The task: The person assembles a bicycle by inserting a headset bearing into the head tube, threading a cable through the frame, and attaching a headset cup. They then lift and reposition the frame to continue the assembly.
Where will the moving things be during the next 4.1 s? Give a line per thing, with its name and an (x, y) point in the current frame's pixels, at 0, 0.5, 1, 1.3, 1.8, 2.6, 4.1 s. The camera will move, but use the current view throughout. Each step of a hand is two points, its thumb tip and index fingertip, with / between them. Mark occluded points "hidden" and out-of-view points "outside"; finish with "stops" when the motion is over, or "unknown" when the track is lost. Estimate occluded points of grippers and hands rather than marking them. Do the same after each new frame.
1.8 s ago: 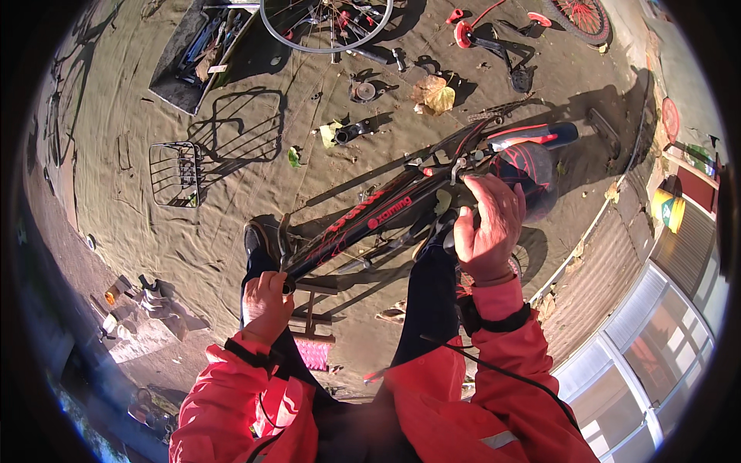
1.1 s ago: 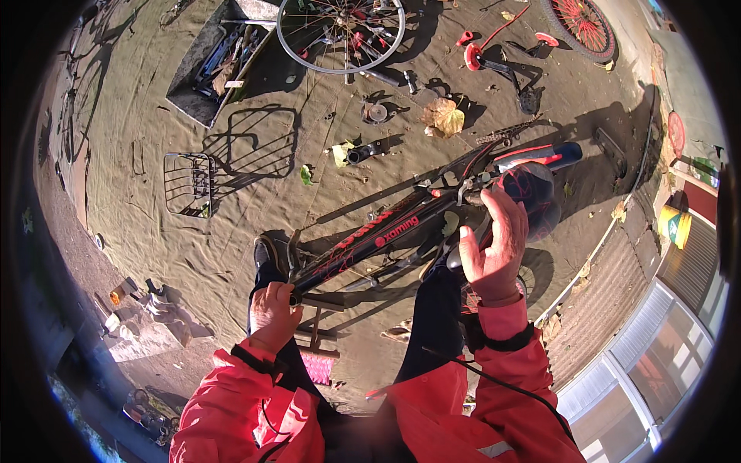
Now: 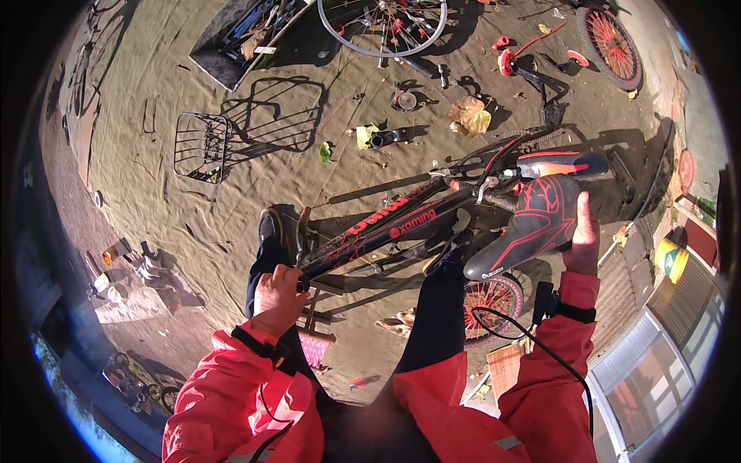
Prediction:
black and red bicycle frame with saddle: (412, 223) (393, 208) (388, 178) (393, 170) (374, 153) (370, 145) (347, 121)
wooden folding stool with pink woven seat: (314, 329) (314, 329) (314, 329) (314, 329) (314, 329) (314, 329) (356, 323)
left hand: (304, 297)/(298, 273) (299, 299)/(290, 277) (293, 278)/(282, 256) (288, 266)/(278, 243) (273, 260)/(268, 236) (266, 254)/(261, 228) (238, 241)/(234, 214)
right hand: (586, 195)/(564, 189) (578, 138)/(559, 136) (541, 51)/(526, 47) (537, 45)/(531, 50) (520, 183)/(512, 176) (312, 349)/(316, 326) (357, 298)/(358, 285)

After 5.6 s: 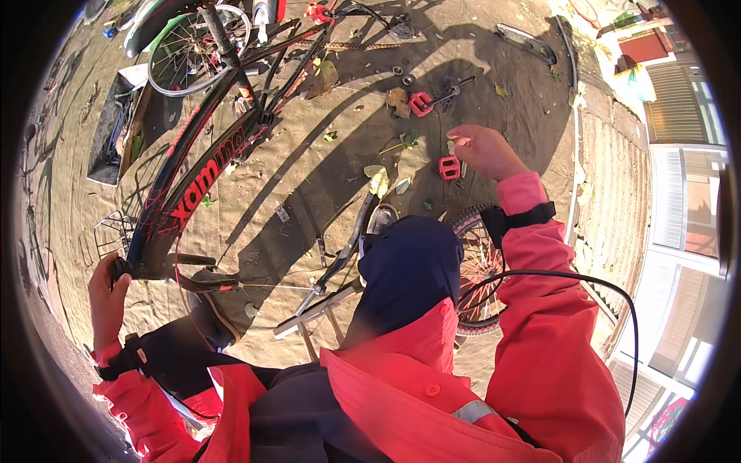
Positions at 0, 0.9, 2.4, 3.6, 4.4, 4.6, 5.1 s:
small brown leaf: (398, 102) (396, 100) (426, 146) hidden hidden hidden (420, 174)
left hand: (122, 279)/(116, 254) (116, 318)/(107, 292) (112, 327)/(105, 295) (112, 329)/(105, 295) (115, 315)/(107, 290) stops
right hand: (452, 150)/(449, 136) (388, 138)/(392, 124) (430, 174)/(429, 174) (404, 137)/(416, 122) (425, 106)/(421, 104) (422, 103)/(420, 104) (457, 117)/(455, 119)

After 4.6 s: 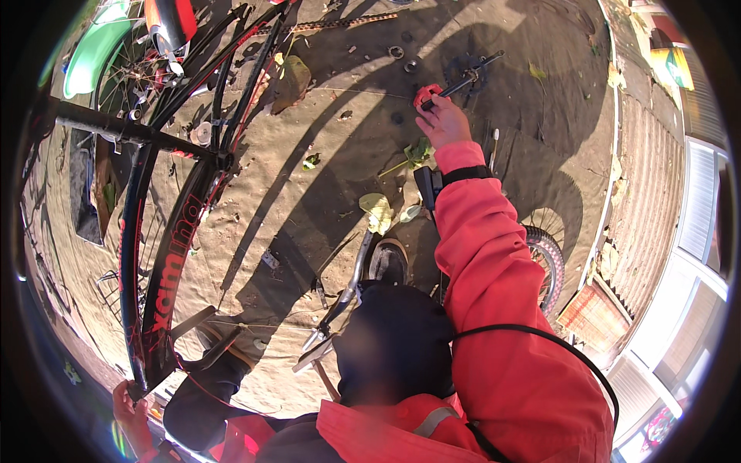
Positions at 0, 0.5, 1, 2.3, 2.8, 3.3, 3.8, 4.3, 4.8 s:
black and red bicycle frame with saddle: (139, 185) (139, 183) (138, 184) (134, 176) (131, 184) (133, 209) (138, 226) (144, 236) (148, 237)
black crank with chainring: (468, 76) (478, 81) (496, 94) (529, 150) (536, 150) stops
large yellow-brown leaf: (291, 83) (291, 83) (291, 83) (291, 83) (291, 83) (291, 83) (291, 83) (291, 83) (278, 92)
right hand: (434, 96)/(430, 95) (482, 112)/(478, 115) (521, 126)/(514, 123) (525, 188)/(525, 186) (513, 199)/(525, 198) (454, 259)/(471, 238) (446, 211)/(459, 187) (320, 112)/(326, 89) (292, 94)/(301, 90)

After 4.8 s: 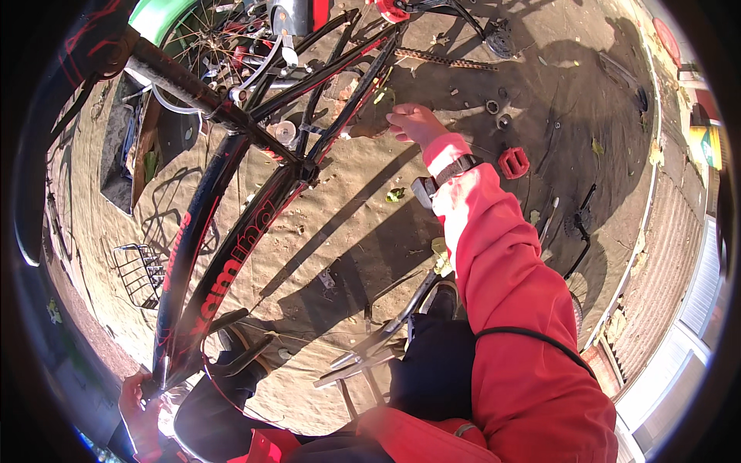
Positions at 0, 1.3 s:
large yellow-brown leaf: (374, 113) (508, 299)
left hand: (159, 406)/(147, 378) (161, 391)/(148, 365)
right hand: (384, 117)/(389, 114) (525, 302)/(524, 302)

